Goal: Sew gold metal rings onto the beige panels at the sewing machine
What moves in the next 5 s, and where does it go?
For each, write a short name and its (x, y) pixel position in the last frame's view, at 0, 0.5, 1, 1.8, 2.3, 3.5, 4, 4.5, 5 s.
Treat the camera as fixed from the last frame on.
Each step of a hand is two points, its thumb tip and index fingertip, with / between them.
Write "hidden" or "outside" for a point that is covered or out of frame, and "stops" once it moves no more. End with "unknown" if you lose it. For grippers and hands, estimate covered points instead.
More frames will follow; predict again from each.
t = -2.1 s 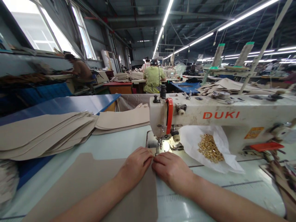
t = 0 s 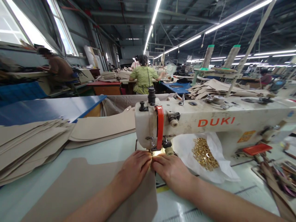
beige panel: (98, 192) (94, 202) (91, 209) (89, 208) (97, 199) outside (85, 161) (102, 123) (103, 126)
left hand: (151, 159)/(154, 161) (151, 160)/(154, 161) (147, 164)/(154, 163) (150, 166)/(154, 165) (150, 162)/(155, 161) (131, 215)/(136, 181) unknown
right hand: (154, 171)/(153, 169) (154, 173)/(154, 170) (154, 177)/(153, 174) (154, 175)/(155, 174) (153, 172)/(154, 171) (143, 197)/(143, 197) (145, 199)/(145, 200) (146, 190)/(147, 191) (148, 191)/(145, 196)

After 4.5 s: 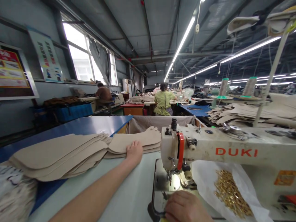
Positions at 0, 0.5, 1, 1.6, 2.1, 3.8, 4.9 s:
beige panel: (53, 149) (53, 149) (50, 152) (55, 156) (101, 210) outside (126, 198)
left hand: (145, 145)/(143, 141) (136, 152)/(134, 142) (71, 147)/(65, 153) (90, 159)/(95, 159) (154, 219)/(157, 201) unknown
right hand: (166, 212)/(167, 215) (168, 213)/(165, 219) (169, 213)/(166, 221) (169, 212)/(169, 219) outside/(157, 212) outside outside

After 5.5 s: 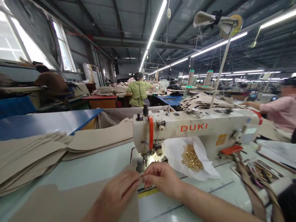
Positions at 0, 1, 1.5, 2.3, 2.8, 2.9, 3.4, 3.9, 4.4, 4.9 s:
small beige fabric tab: (141, 177) (129, 169) (130, 169) (132, 167) (138, 175) (139, 175) (136, 175) (137, 177) (136, 179) (135, 182)
gold metal ring: hidden hidden hidden (182, 156) (155, 173) (147, 175) (141, 175) (140, 177) (138, 178) (138, 183)
left hand: (136, 182)/(142, 179) (126, 172)/(129, 171) (127, 172)/(131, 172) (128, 171)/(131, 170) (131, 179)/(132, 183) (131, 179)/(132, 184) (133, 178)/(135, 180) (135, 179)/(137, 179) (136, 181)/(135, 181) (136, 184)/(135, 183)
right hand: (142, 178)/(143, 179) (183, 186)/(176, 188) (182, 163)/(182, 168) (184, 155)/(181, 156) (157, 176)/(156, 176) (149, 178)/(148, 178) (141, 177)/(144, 177) (140, 180)/(142, 177) (139, 182)/(139, 177) (139, 186)/(138, 181)

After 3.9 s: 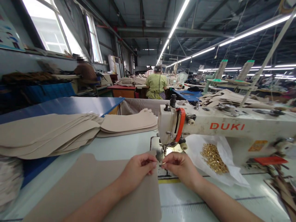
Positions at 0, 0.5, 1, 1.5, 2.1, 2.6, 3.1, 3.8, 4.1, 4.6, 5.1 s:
small beige fabric tab: (158, 163) (157, 164) (157, 167) (157, 168) (157, 166) (158, 164) (155, 170) (155, 167) (157, 166) (159, 167) (159, 164)
gold metal ring: (161, 163) (160, 164) (160, 168) (160, 169) (159, 165) (160, 165) (159, 168) (157, 167) (158, 166) (160, 168) (158, 163)
left hand: (157, 164)/(157, 164) (158, 166)/(156, 166) (159, 169)/(157, 168) (157, 173)/(157, 171) (159, 168)/(156, 167) (159, 163)/(156, 165) (161, 169)/(157, 168) (152, 169)/(153, 169) (154, 168)/(152, 167) (158, 168)/(156, 167) (156, 168)/(156, 165)
right hand: (162, 167)/(163, 164) (162, 169)/(160, 164) (162, 172)/(160, 167) (163, 176)/(162, 172) (161, 169)/(160, 164) (160, 166)/(162, 166) (158, 168)/(160, 168) (161, 170)/(159, 172) (163, 168)/(161, 172) (163, 169)/(164, 173) (161, 167)/(161, 170)

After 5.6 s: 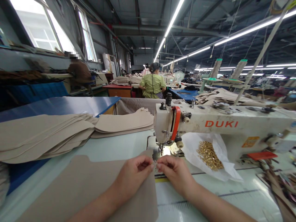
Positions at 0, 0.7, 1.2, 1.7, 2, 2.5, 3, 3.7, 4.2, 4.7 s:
beige panel: (97, 191) (94, 195) (96, 202) (95, 205) (96, 205) (96, 202) (97, 200) (97, 198) (100, 196) (99, 195)
gold metal ring: (154, 163) (152, 167) (147, 166) hidden hidden hidden hidden hidden hidden hidden
left hand: (154, 166)/(154, 169) (143, 161)/(146, 157) (144, 174)/(149, 166) (149, 166)/(153, 172) (149, 165)/(152, 171) (150, 165)/(153, 170) (149, 165)/(152, 170) (150, 165)/(152, 170) stops
right hand: (158, 166)/(156, 170) (161, 169)/(160, 173) (154, 167)/(156, 170) (154, 165)/(155, 168) (155, 164)/(155, 169) (158, 170)/(156, 171) (158, 170)/(156, 172) (155, 183)/(157, 183) (155, 185)/(157, 187) (155, 184)/(156, 187)

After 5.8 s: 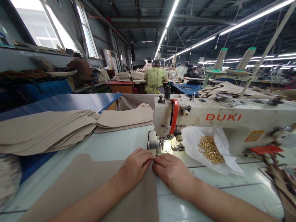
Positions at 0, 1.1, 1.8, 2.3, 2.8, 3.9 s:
beige panel: (101, 190) (121, 164) (122, 161) (121, 168) (119, 170) (122, 164)
left hand: (151, 158)/(155, 162) (161, 146)/(164, 148) (161, 145)/(164, 147) (160, 146)/(163, 147) (156, 152)/(163, 151) (157, 150)/(164, 148)
right hand: (155, 172)/(154, 171) (163, 159)/(163, 158) (165, 155)/(164, 155) (165, 161)/(162, 157) (164, 164)/(163, 163) (164, 159)/(162, 157)

